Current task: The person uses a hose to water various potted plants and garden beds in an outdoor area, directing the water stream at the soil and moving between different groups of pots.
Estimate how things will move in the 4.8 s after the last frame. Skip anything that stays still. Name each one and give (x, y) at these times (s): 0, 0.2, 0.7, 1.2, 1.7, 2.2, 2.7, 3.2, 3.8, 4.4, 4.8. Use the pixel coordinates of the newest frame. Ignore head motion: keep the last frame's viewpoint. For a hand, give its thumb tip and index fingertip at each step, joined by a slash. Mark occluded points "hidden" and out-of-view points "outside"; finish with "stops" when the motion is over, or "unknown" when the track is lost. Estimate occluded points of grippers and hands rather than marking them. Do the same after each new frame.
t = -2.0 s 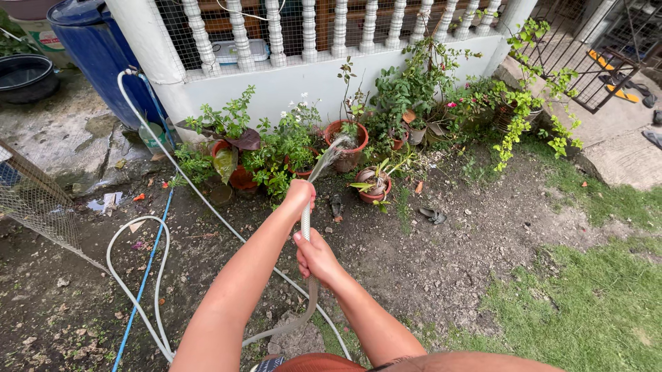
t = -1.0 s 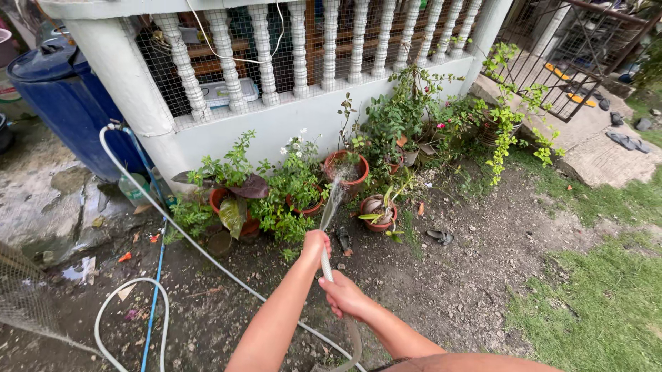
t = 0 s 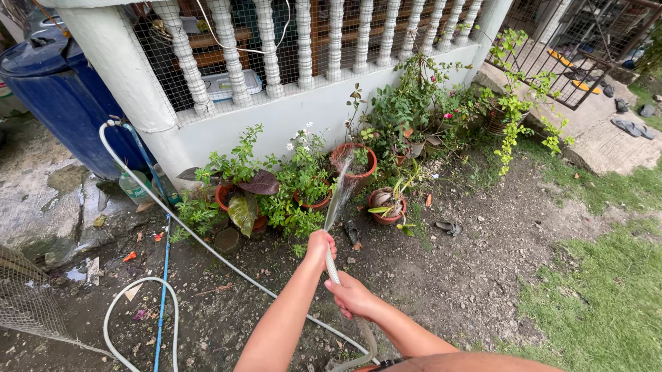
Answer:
light gray garden hose: (332, 269) (330, 270) (332, 273) (338, 274) (344, 266) (354, 250) (369, 235) (370, 233) (373, 231) (386, 229) (381, 238)
left hand: (330, 238)/(328, 238) (329, 240)/(326, 240) (329, 242)/(325, 242) (333, 243)/(330, 243) (330, 236)/(331, 238) (333, 225)/(333, 227) (345, 213)/(347, 214) (344, 208)/(337, 206) (347, 205)/(340, 202) (361, 200)/(355, 199) (356, 212)/(353, 212)
right hand: (327, 282)/(329, 288) (326, 285)/(331, 291) (330, 288)/(332, 294) (336, 289)/(342, 295) (344, 278)/(349, 284) (362, 258)/(364, 263) (383, 241)/(384, 247) (386, 237)/(384, 244) (391, 238)/(389, 243) (401, 236)/(399, 241) (398, 243)/(396, 250)

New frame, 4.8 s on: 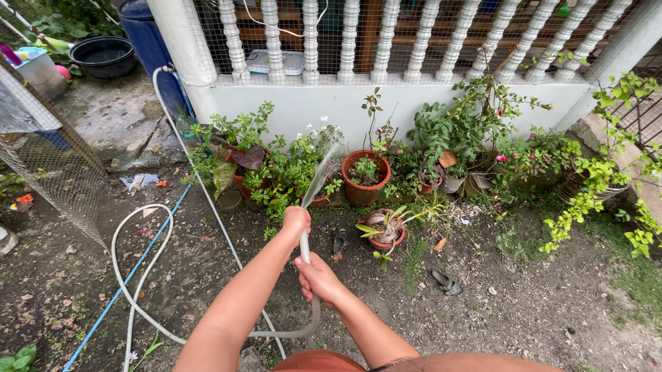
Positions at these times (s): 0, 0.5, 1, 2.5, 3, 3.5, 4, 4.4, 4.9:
light gray garden hose: (305, 249) (303, 254) (297, 254) (281, 260) (291, 274) (287, 283) (280, 281) stops
left hand: (306, 215)/(304, 213) (305, 226)/(305, 229) (291, 221)/(292, 222) (290, 229)/(289, 231) (310, 245)/(312, 243) (309, 256)/(309, 256) (304, 251)/(303, 255) stops
right hand: (298, 259)/(298, 265) (296, 265)/(298, 271) (292, 264)/(293, 272) (268, 271)/(271, 277) (270, 277)/(273, 286) (265, 287)/(267, 296) (255, 285)/(257, 296) stops

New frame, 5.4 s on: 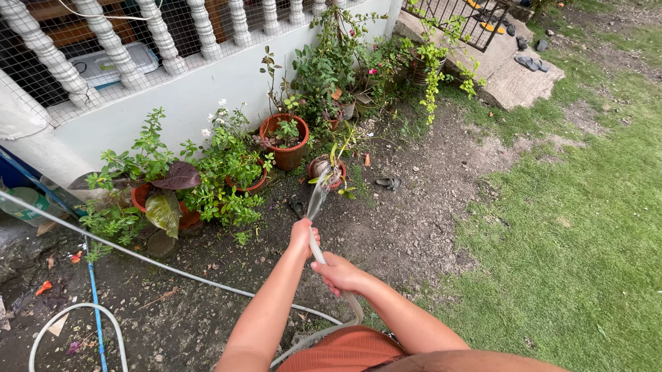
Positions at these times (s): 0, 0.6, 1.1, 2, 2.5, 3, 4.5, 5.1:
light gray garden hose: (317, 252) (316, 254) (316, 254) (321, 250) (326, 245) (326, 243) (320, 255) (319, 255)
left hand: (310, 222)/(310, 222) (309, 223)/(311, 224) (310, 225)/(310, 226) (315, 216)/(315, 218) (321, 207)/(321, 203) (320, 200)/(319, 192) (312, 223)/(312, 226) (311, 224)/(312, 224)

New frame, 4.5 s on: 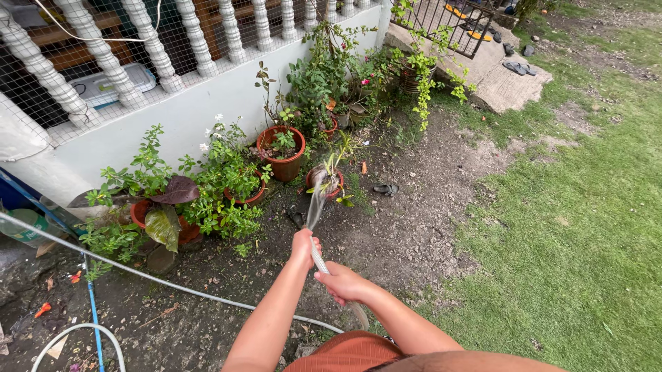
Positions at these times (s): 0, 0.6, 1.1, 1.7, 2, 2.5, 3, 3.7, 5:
light gray garden hose: (320, 262) (318, 262) (321, 260) (326, 232) (342, 229) (376, 223) (394, 245) (399, 262) (408, 277)
left hand: (310, 232)/(311, 234) (310, 232)/(310, 232) (312, 225)/(313, 228) (317, 205)/(327, 214) (342, 217)/(348, 226) (376, 230)/(384, 241) (402, 252)/(400, 262) (404, 269)/(403, 279) (412, 284)/(409, 295)
right hand: (317, 274)/(324, 280) (316, 274)/(323, 280) (318, 270)/(325, 276) (327, 243)/(330, 245) (352, 215)/(351, 213) (373, 191)/(372, 176) (389, 213)/(386, 201) (392, 231)/(393, 236) (402, 243)/(402, 247)

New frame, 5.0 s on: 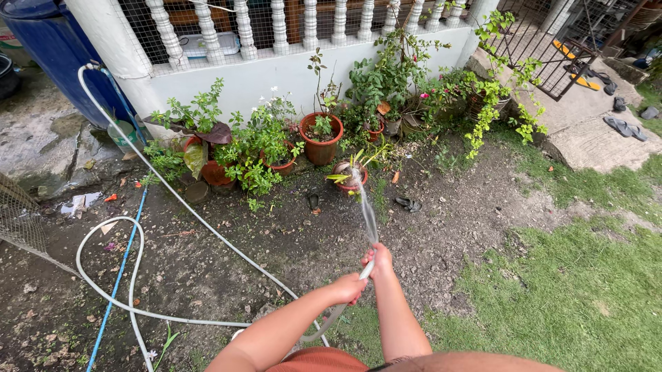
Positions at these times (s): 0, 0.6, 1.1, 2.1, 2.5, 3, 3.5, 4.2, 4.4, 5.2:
light gray garden hose: (366, 272) (368, 277) (366, 276) (386, 222) (392, 212) (382, 229) (383, 228) (376, 229) (369, 239) (372, 261)
left hand: (366, 280)/(361, 288) (367, 285)/(362, 294) (366, 285)/(361, 294) (385, 232)/(378, 239) (392, 223)/(384, 229) (383, 238)/(376, 248) (383, 238)/(375, 244) (377, 238)/(369, 245) (370, 248)/(364, 257) (371, 270)/(364, 278)
right hand: (373, 240)/(371, 243) (377, 246)/(376, 249) (374, 245)/(372, 250) (392, 189)/(395, 188) (395, 183)/(399, 180) (384, 200)/(389, 205) (386, 198)/(392, 200) (377, 198)/(383, 199) (371, 209)/(376, 212) (375, 232)/(379, 236)

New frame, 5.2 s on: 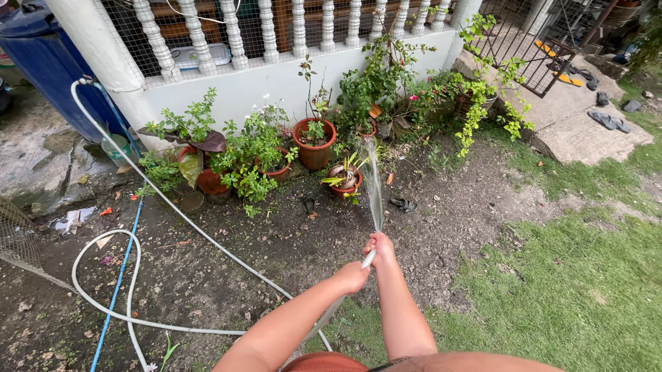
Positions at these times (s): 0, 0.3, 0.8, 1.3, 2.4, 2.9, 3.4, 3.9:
light gray garden hose: (368, 259) (370, 259) (371, 258) (372, 257) (372, 241) (372, 241) (373, 247) (370, 252)
left hand: (368, 268)/(361, 277) (370, 268)/(364, 277) (370, 267)/(364, 276) (372, 265)/(365, 273) (371, 249)/(365, 255) (371, 249)/(364, 255) (373, 255)/(367, 262) (370, 262)/(364, 271)
right hand: (370, 231)/(375, 234) (372, 231)/(377, 234) (373, 230)/(377, 233) (374, 228)/(378, 231) (377, 214)/(381, 216) (377, 215)/(380, 217) (378, 219)/(381, 222) (371, 226)/(375, 230)

